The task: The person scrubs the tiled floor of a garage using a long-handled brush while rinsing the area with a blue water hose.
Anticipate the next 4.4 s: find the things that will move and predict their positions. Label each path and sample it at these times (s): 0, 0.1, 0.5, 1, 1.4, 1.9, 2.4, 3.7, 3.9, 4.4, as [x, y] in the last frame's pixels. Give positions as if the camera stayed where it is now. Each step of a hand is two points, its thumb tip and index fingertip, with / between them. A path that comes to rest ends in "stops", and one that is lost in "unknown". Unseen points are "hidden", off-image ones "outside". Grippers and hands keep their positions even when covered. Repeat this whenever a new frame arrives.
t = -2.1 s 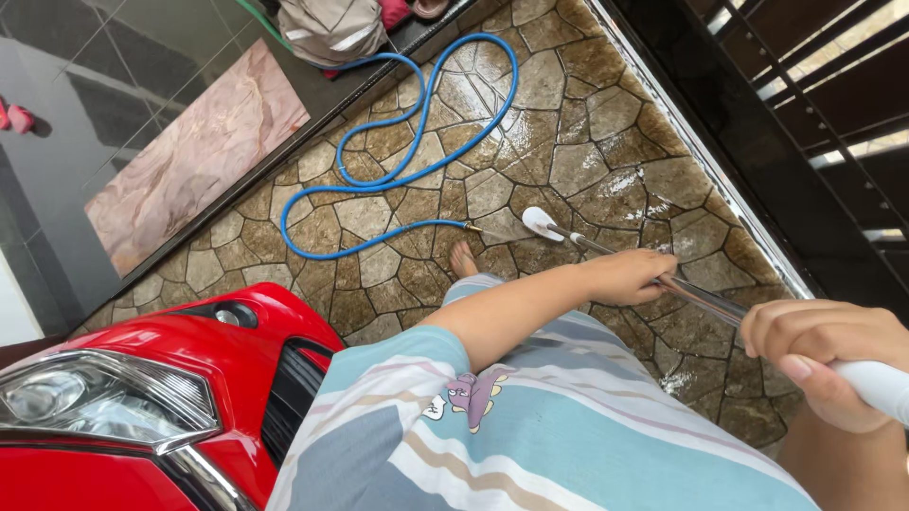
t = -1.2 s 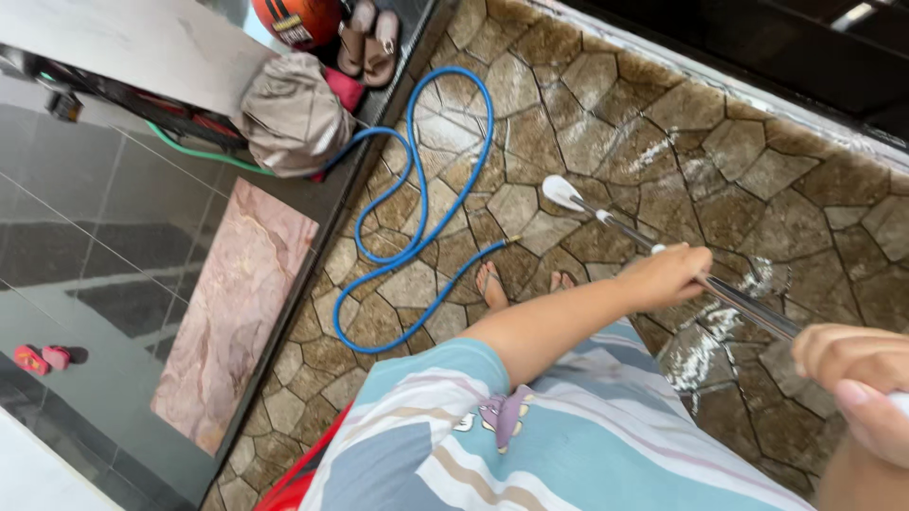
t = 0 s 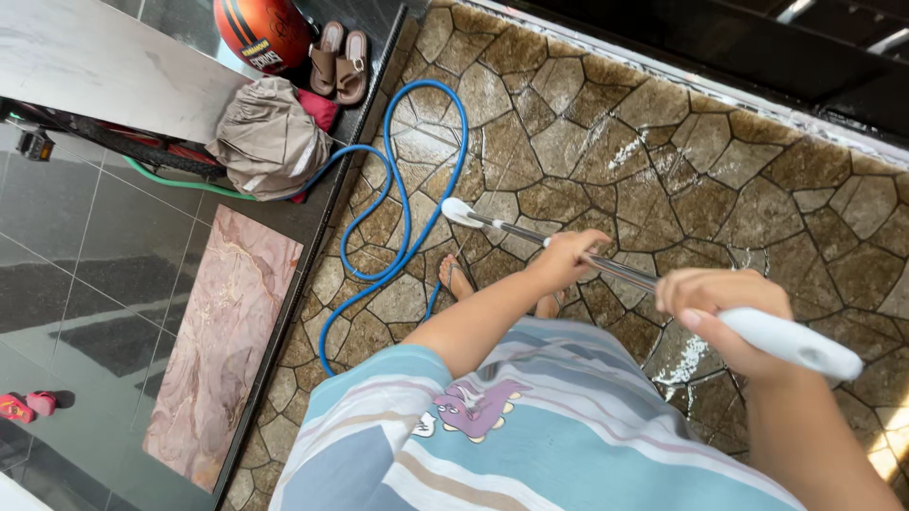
long-handled scrub brush: [619, 271] [629, 267] [620, 245] [577, 187] [518, 188] [548, 218] [607, 254] [626, 212] [600, 221] [611, 189]
left hand: [595, 264]/[608, 243] [605, 256]/[624, 235] [605, 241]/[612, 225] [578, 183]/[586, 169] [530, 192]/[533, 184] [574, 217]/[582, 211] [591, 251]/[601, 242] [625, 211]/[601, 209] [615, 224]/[592, 220] [599, 189]/[594, 186]
right hand: [687, 319]/[713, 337] [676, 320]/[703, 339] [660, 289]/[690, 310] [559, 222]/[582, 240] [502, 209]/[534, 225] [508, 261]/[524, 274] [634, 290]/[651, 312] [664, 219]/[662, 233] [614, 228]/[620, 237] [636, 204]/[636, 213]

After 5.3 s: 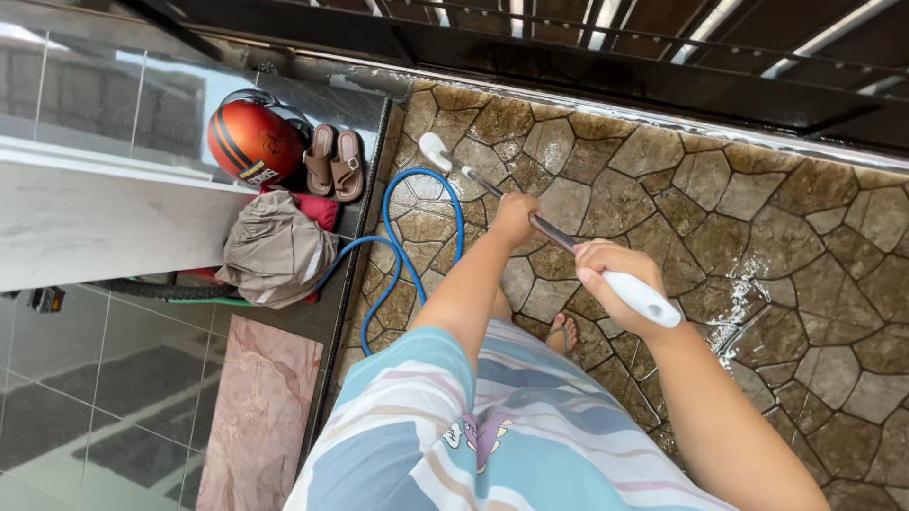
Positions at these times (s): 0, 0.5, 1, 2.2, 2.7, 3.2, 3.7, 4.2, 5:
long-handled scrub brush: [555, 234] [606, 208] [606, 145] [596, 146] [505, 341] [491, 420] [429, 356] [439, 357] [451, 405]
blue water hose: [419, 287] [419, 287] [419, 287] [419, 287] [419, 287] [419, 287] [419, 287] [419, 287] [393, 396]
left hand: [546, 219]/[545, 215] [604, 205]/[599, 201] [589, 168]/[588, 162] [591, 149]/[581, 144] [505, 331]/[512, 344] [487, 371]/[468, 375] [468, 366]/[462, 371] [481, 370]/[484, 374] [486, 413]/[486, 417]
right hand: [588, 273]/[593, 278] [612, 234]/[632, 252] [628, 145]/[662, 153] [645, 135]/[674, 131] [533, 319]/[546, 306] [523, 481]/[521, 464] [402, 344]/[407, 338] [479, 282]/[483, 280] [505, 315]/[512, 313]

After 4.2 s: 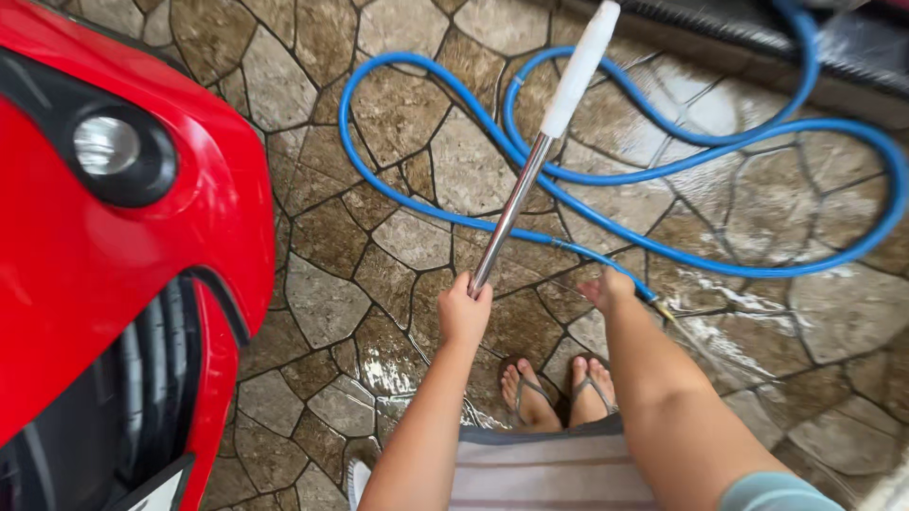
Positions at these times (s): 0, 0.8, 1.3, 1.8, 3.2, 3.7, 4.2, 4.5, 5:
long-handled scrub brush: [513, 207] [440, 242] [142, 300] [334, 314] [455, 418] [490, 151] hidden hidden hidden
blue water hose: [537, 173] [522, 160] [587, 366] [506, 424] [450, 424] [519, 375] [438, 384] [415, 378] [412, 357]
left hand: [487, 284]/[477, 286] [427, 313]/[417, 306] [209, 376]/[206, 371] [261, 282]/[214, 235] [445, 301]/[382, 281] [344, 297]/[377, 335] [381, 287]/[402, 288] [359, 271]/[385, 286] [362, 225]/[385, 244]
right hand: [601, 262]/[600, 264] [568, 328]/[574, 346] [511, 301]/[543, 289] [420, 304]/[456, 301] [399, 497]/[383, 362] [441, 145]/[433, 130] unknown

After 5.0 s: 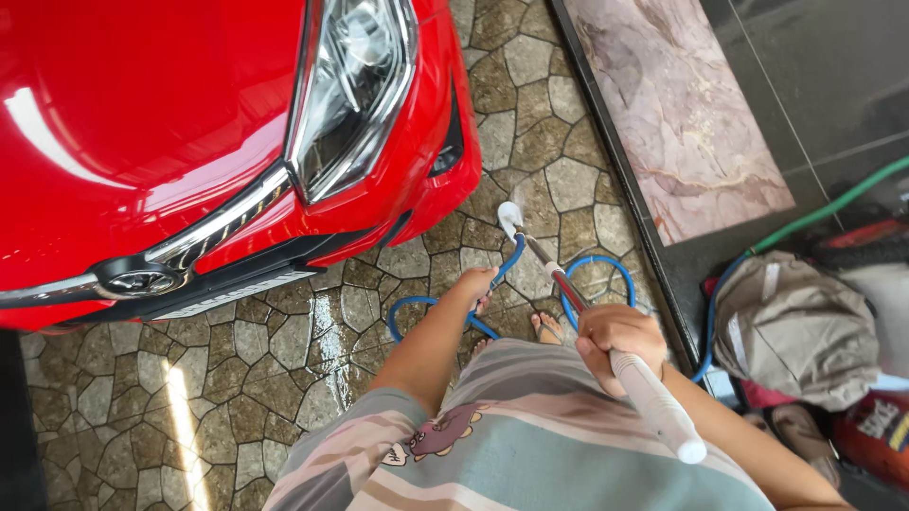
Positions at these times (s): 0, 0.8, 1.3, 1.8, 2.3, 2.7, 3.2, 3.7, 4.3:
long-handled scrub brush: [579, 305] [652, 234] [557, 174] [531, 178] [625, 277] [569, 92] [641, 117] [646, 98] outside
blue water hose: [484, 328] [511, 307] [511, 311] [504, 306] [494, 296] [503, 286] [500, 263] [529, 101] [511, 141]
left hand: [498, 267]/[497, 279] [509, 238]/[502, 239] [492, 234]/[487, 241] [493, 247]/[488, 237] [496, 241]/[493, 229] [500, 209]/[496, 199] [518, 164]/[514, 155] [527, 118]/[521, 115] [510, 61]/[510, 71]
right hand: [581, 334]/[607, 353] [668, 261]/[685, 280] [568, 209]/[585, 217] [539, 221]/[552, 229] [664, 322]/[676, 341] [576, 127]/[592, 133] [658, 135]/[678, 149] [679, 127]/[681, 136] [621, 0]/[616, 2]

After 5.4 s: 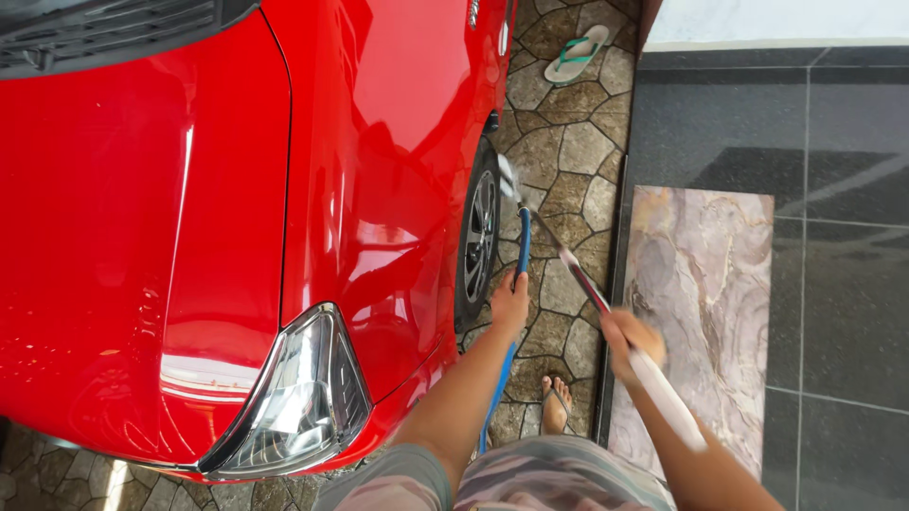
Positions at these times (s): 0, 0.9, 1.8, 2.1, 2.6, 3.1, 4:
long-handled scrub brush: [595, 295] [618, 183] [668, 292] [675, 207] [693, 314] [665, 318] outside
blue water hose: [506, 369] [517, 332] [543, 313] [542, 314] [588, 252] [503, 390] [441, 504]
left hand: [524, 274]/[523, 271] [538, 249]/[538, 244] [573, 233]/[570, 228] [572, 235]/[569, 228] [583, 267]/[581, 261] [545, 328]/[546, 322] [502, 435]/[508, 423]
right hand: [610, 321]/[607, 323] [633, 207]/[630, 214] [691, 323]/[683, 320] [693, 233]/[683, 240] [724, 359]/[706, 361] [678, 358]/[672, 356] outside

